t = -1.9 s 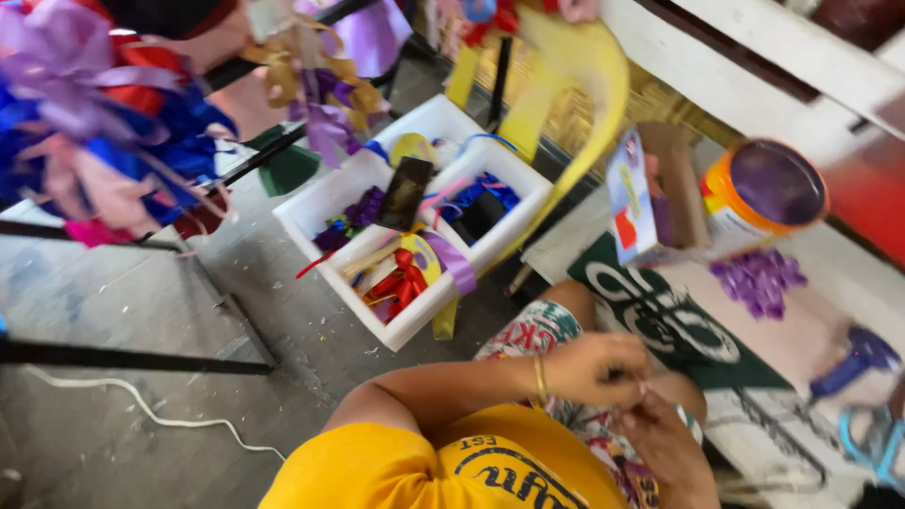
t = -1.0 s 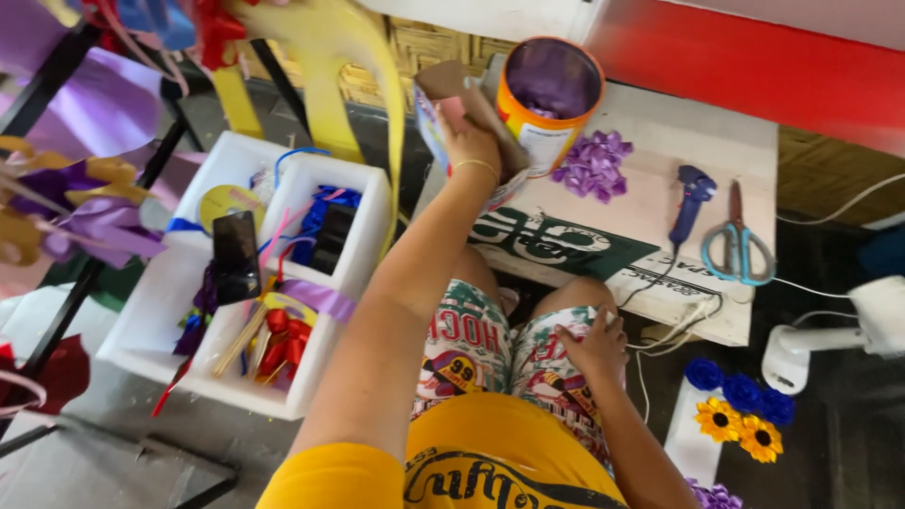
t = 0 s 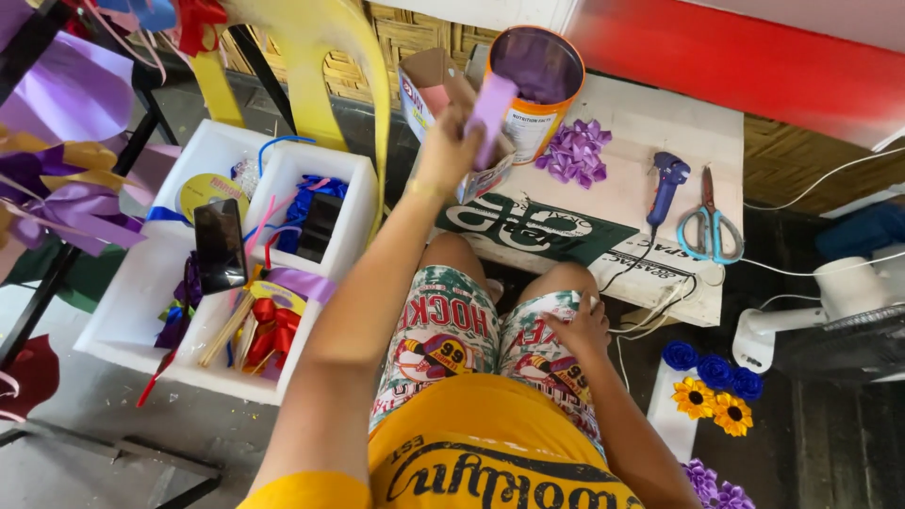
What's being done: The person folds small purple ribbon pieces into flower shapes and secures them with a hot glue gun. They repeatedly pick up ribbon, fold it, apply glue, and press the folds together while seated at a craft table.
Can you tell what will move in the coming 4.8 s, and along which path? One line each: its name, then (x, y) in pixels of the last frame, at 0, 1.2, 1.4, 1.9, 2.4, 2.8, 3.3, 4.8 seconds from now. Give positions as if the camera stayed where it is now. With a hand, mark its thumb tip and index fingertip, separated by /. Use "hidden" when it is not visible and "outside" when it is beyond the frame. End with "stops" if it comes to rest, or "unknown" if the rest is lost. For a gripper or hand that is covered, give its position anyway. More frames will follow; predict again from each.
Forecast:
purple ribbon piece: (489, 119) (552, 305) (554, 305) (553, 306) (554, 312) (539, 314) (541, 311) (528, 359)
left hand: (477, 129)/(475, 124) (532, 291)/(539, 296) (536, 291)/(543, 293) (528, 296)/(536, 301) (534, 301)/(545, 298) (530, 289)/(546, 288) (529, 290)/(544, 288) (508, 349)/(509, 347)
right hand: (540, 312)/(588, 291) (570, 298)/(550, 281) (563, 303)/(552, 293) (557, 299)/(556, 300) (552, 295)/(560, 299) (537, 314)/(539, 293) (550, 301)/(548, 287) (522, 348)/(526, 350)

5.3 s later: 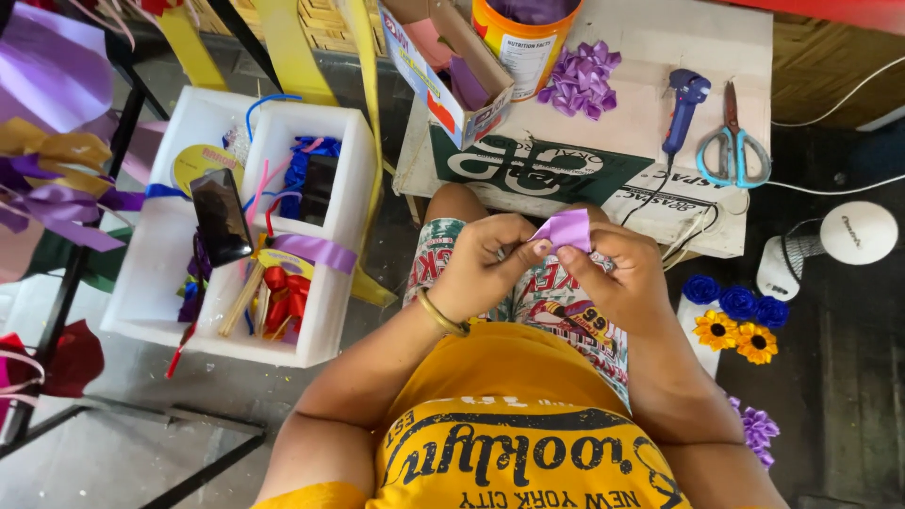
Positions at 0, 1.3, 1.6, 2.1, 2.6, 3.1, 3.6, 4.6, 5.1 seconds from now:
purple ribbon piece: (566, 230) (571, 262) (569, 263) (576, 260) (572, 256) (569, 252) (562, 252) (555, 239) (564, 257)
blue hot glue gun: (684, 106) (685, 106) (740, 120) (696, 308) (685, 309) (683, 310) (699, 254) (695, 115) (695, 115)
left hand: (551, 243)/(542, 258) (554, 264)/(560, 256) (548, 263)/(558, 258) (554, 262)/(561, 261) (548, 260)/(563, 257) (543, 254)/(555, 255) (539, 256)/(541, 253) (545, 240)/(529, 198) (559, 243)/(564, 231)
right hand: (549, 250)/(556, 263) (663, 116)/(677, 118) (710, 131)/(714, 134) (662, 331)/(677, 301) (657, 330)/(676, 305) (661, 327)/(682, 310) (684, 271)/(695, 261) (637, 154)/(656, 139) (574, 252)/(571, 253)

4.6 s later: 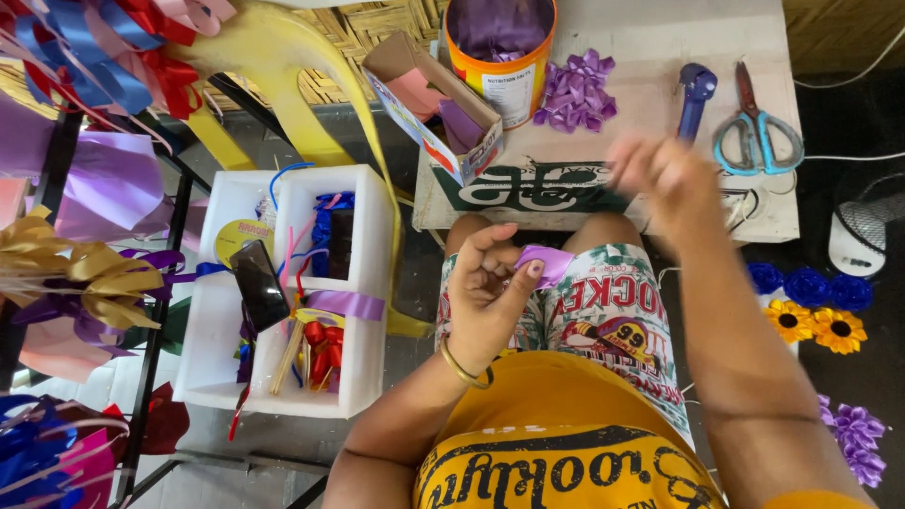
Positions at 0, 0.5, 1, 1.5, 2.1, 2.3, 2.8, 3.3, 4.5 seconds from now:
purple ribbon piece: (544, 264) (552, 283) (553, 291) (557, 281) (560, 285) (543, 265) (525, 259) (514, 252) (511, 256)
blue hot glue gun: (694, 98) (694, 98) (694, 98) (694, 98) (694, 98) (694, 98) (696, 95) (666, 258) (618, 264)
left hand: (534, 266)/(512, 227) (545, 269)/(550, 256) (544, 267)/(548, 276) (471, 250)/(497, 262) (534, 278)/(555, 266) (532, 263)/(539, 258) (513, 263)/(527, 255) (504, 252)/(518, 252) (500, 254)/(509, 248)
right hand: (625, 160)/(644, 140) (560, 277)/(559, 278) (564, 278)/(564, 287) (568, 274)/(568, 267) (579, 277)/(573, 278) (620, 222)/(618, 205) (674, 106)/(686, 112) (665, 287)/(671, 255) (617, 280)/(652, 257)

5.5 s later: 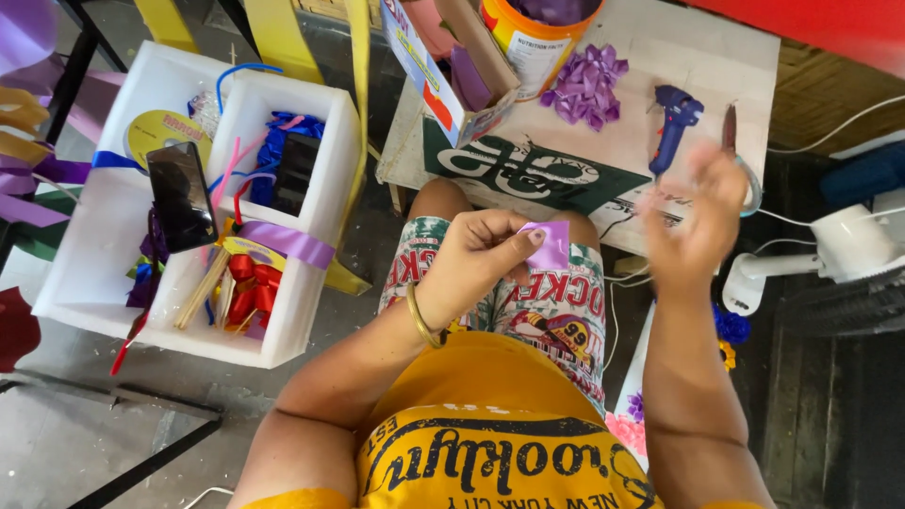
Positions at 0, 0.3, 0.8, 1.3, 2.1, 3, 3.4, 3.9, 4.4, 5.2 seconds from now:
purple ribbon piece: (547, 243) (561, 256) (567, 266) (563, 271) (562, 261) (543, 242) stops
blue hot glue gun: (673, 124) (673, 124) (673, 124) (673, 124) (673, 124) (751, 158) (673, 309) (664, 305) (654, 281) (679, 116)
left hand: (541, 236)/(545, 248) (551, 248)/(557, 252) (559, 268)/(570, 273) (574, 292)/(574, 267) (560, 266)/(566, 263) (543, 249)/(547, 244) (543, 251)/(546, 248) (545, 252)/(548, 247) (537, 253)/(546, 242) (540, 250)/(543, 236)
right hand: (651, 190)/(661, 192) (575, 292)/(579, 285) (573, 278)/(583, 276) (579, 279)/(607, 251) (570, 272)/(569, 263) (727, 168)/(731, 145) (654, 320)/(662, 300) (645, 320)/(668, 297) (641, 298)/(665, 280) (660, 120)/(689, 131)

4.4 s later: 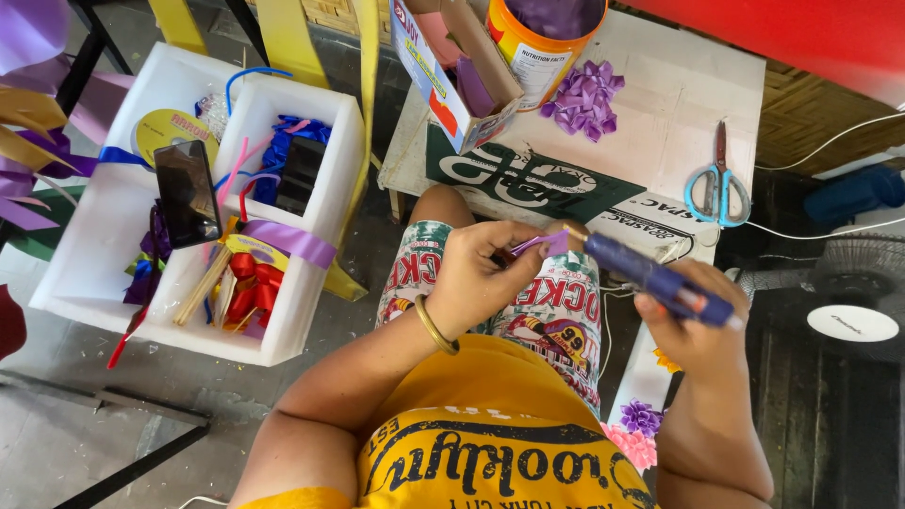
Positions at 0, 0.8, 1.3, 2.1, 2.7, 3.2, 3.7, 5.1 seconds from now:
purple ribbon piece: (546, 243) (547, 241) (592, 291) (592, 337) (582, 333) (576, 329) (596, 325) (596, 324)
blue hot glue gun: (653, 277) (672, 129) (675, 151) stops
left hand: (541, 248)/(550, 239) (544, 245)/(548, 233) (587, 291)/(598, 275) (582, 334)/(601, 345) (586, 347)/(594, 328) (579, 335)/(590, 325) (534, 291)/(540, 316) (533, 309)/(512, 341)
right hand: (640, 296)/(662, 280) (654, 133)/(681, 144) (596, 316)/(618, 271) (628, 348)/(600, 307) (592, 347)/(599, 349) (579, 342)/(582, 344) (612, 335)/(610, 354) (614, 334)/(608, 341)

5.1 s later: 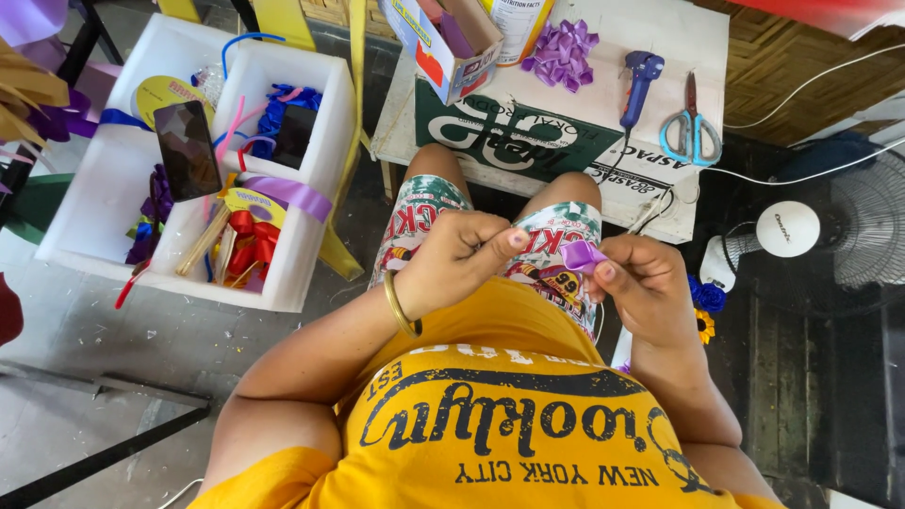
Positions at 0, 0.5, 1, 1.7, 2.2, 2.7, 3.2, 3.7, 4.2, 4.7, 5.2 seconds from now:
purple ribbon piece: (581, 256) (583, 253) (581, 253) (566, 263) (563, 265) (563, 269) (563, 271) (563, 262) (541, 264) (511, 251) (505, 252)
scissors with light blue handles: (690, 123) (690, 123) (690, 123) (690, 123) (690, 123) (690, 123) (690, 123) (690, 123) (690, 123) (690, 123) (690, 160)
left hand: (521, 234)/(503, 271) (532, 248)/(535, 239) (529, 234)/(527, 247) (554, 256)/(557, 267) (547, 255)/(545, 273) (545, 260)/(543, 278) (548, 266)/(550, 278) (554, 256)/(548, 273) (555, 276)/(559, 272) (522, 257)/(528, 245) (522, 255)/(525, 256)
right hand: (597, 262)/(593, 272) (599, 261)/(595, 271) (596, 262)/(594, 276) (577, 266)/(582, 288) (572, 269)/(579, 296) (574, 272)/(580, 297) (574, 274)/(580, 299) (644, 280)/(581, 252) (556, 274)/(564, 288) (608, 230)/(621, 253) (670, 170)/(699, 182)

